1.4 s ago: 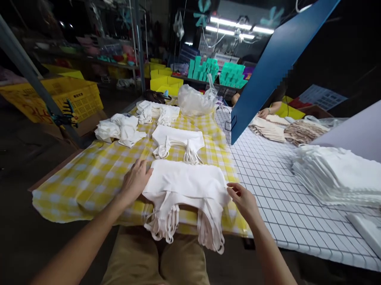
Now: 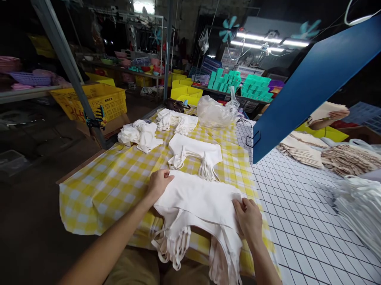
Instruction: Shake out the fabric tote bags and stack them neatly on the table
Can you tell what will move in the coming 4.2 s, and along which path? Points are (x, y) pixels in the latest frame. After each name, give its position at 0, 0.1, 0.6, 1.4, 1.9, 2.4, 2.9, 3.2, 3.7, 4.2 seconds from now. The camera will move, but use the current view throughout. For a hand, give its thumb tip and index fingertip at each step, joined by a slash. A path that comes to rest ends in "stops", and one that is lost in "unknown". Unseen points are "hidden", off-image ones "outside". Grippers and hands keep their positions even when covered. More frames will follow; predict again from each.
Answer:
white strapped fabric bag: (201, 204) (201, 205) (217, 164) (205, 210) (211, 183) (197, 151) (196, 149) stops
left hand: (173, 177)/(171, 177) (172, 176)/(170, 178) (179, 131)/(175, 135) (160, 224)/(167, 226) (169, 158)/(172, 160) (177, 132)/(177, 135) (179, 133)/(179, 134) (180, 132)/(179, 134) (186, 137)/(186, 134) (189, 156)/(193, 152)
right hand: (234, 198)/(239, 209) (236, 199)/(243, 211) (270, 163)/(271, 166) (253, 243)/(249, 244) (263, 186)/(260, 184) (227, 142)/(229, 150) (221, 144)/(219, 149) (220, 144)/(220, 148) (216, 146)/(217, 143) (224, 166)/(221, 164)

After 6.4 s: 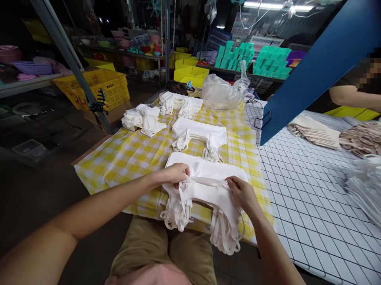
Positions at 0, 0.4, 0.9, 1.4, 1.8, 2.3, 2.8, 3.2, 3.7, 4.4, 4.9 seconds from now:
left hand: (184, 180)/(190, 179) (190, 177)/(183, 177) (189, 171)/(184, 175) (190, 168)/(183, 171) (162, 202)/(164, 207) (160, 218)/(163, 232) (174, 232)/(175, 244) (168, 169)/(167, 167) (173, 163)/(175, 158) (176, 155)/(177, 156) (178, 146)/(177, 150)
right hand: (228, 180)/(225, 184) (228, 180)/(225, 184) (227, 180)/(225, 184) (227, 180)/(225, 183) (233, 183)/(234, 180) (258, 216)/(253, 211) (250, 245)/(244, 236) (254, 198)/(252, 195) (241, 177)/(240, 179) (239, 176)/(243, 179) (253, 170)/(256, 179)

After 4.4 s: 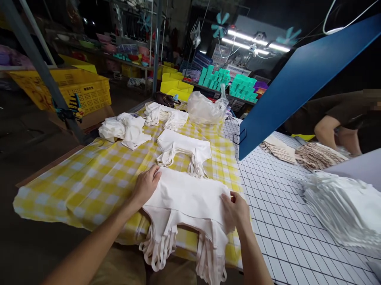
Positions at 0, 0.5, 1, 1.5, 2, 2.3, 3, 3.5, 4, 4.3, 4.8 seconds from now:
white strapped fabric bag: (189, 199) (195, 196) (205, 138) (199, 149) (187, 203) (191, 187) (187, 148) (185, 146) stops
left hand: (160, 172)/(161, 173) (164, 165)/(163, 167) (169, 105)/(165, 109) (155, 139)/(157, 141) (130, 213)/(137, 221) (139, 181)/(145, 183) (166, 128)/(166, 131) (168, 128)/(167, 129) (172, 139)/(173, 131) (178, 202)/(180, 197) (171, 218)/(180, 206)
right hand: (223, 193)/(226, 196) (237, 189)/(239, 198) (253, 135)/(251, 137) (238, 166)/(236, 167) (234, 231)/(228, 228) (242, 205)/(236, 203) (211, 140)/(212, 147) (208, 141)/(208, 144) (212, 151)/(214, 148) (218, 191)/(218, 194) (208, 220)/(208, 214)

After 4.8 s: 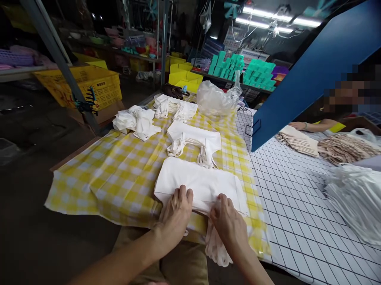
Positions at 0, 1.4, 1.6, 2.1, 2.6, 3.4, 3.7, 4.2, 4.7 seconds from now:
left hand: (181, 204)/(189, 193) (184, 180)/(182, 183) (184, 179)/(182, 182) (161, 212)/(167, 199) (157, 221)/(162, 201) (159, 203)/(168, 189) (155, 222)/(162, 207) (163, 227)/(162, 214) (166, 225)/(165, 206)
right hand: (217, 208)/(217, 203) (222, 187)/(222, 194) (221, 188)/(222, 193) (221, 189)/(223, 193) (251, 214)/(246, 204) (269, 218)/(266, 212) (258, 226)/(251, 213) (252, 229)/(250, 208) (249, 225)/(245, 209)

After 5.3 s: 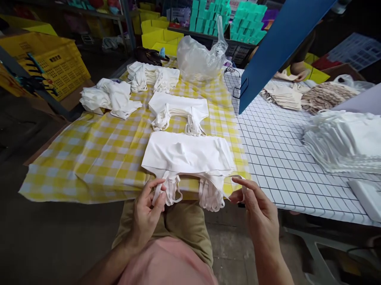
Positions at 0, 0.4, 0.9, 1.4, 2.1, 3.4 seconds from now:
left hand: (164, 192)/(163, 183) (158, 219)/(165, 205) (155, 141)/(153, 141) (156, 139)/(158, 133) (153, 133)/(151, 135) (158, 134)/(156, 136)
right hand: (246, 190)/(235, 180) (230, 209)/(224, 207) (217, 143)/(220, 146) (215, 143)/(214, 141) (221, 139)/(220, 138) (223, 136)/(223, 144)

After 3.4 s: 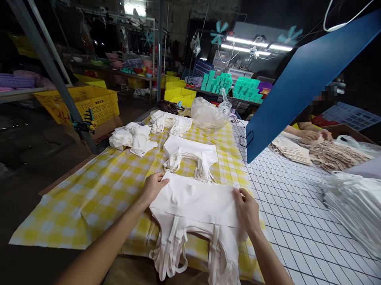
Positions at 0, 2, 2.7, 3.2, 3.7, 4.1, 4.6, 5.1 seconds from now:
white strapped fabric bag: (198, 206) (200, 170) (201, 188) (197, 150) (192, 149) stops
left hand: (170, 179)/(167, 179) (161, 167)/(162, 168) (154, 184)/(155, 185) (169, 130)/(168, 132) (172, 133)/(171, 135) (173, 136)/(172, 137) (188, 150)/(189, 144) (186, 147)/(187, 140)
right hand: (235, 189)/(235, 198) (248, 187)/(252, 197) (256, 209)/(253, 211) (229, 140)/(229, 146) (218, 144)/(216, 146) (215, 146)/(215, 148) (204, 149)/(203, 145) (212, 151)/(211, 147)

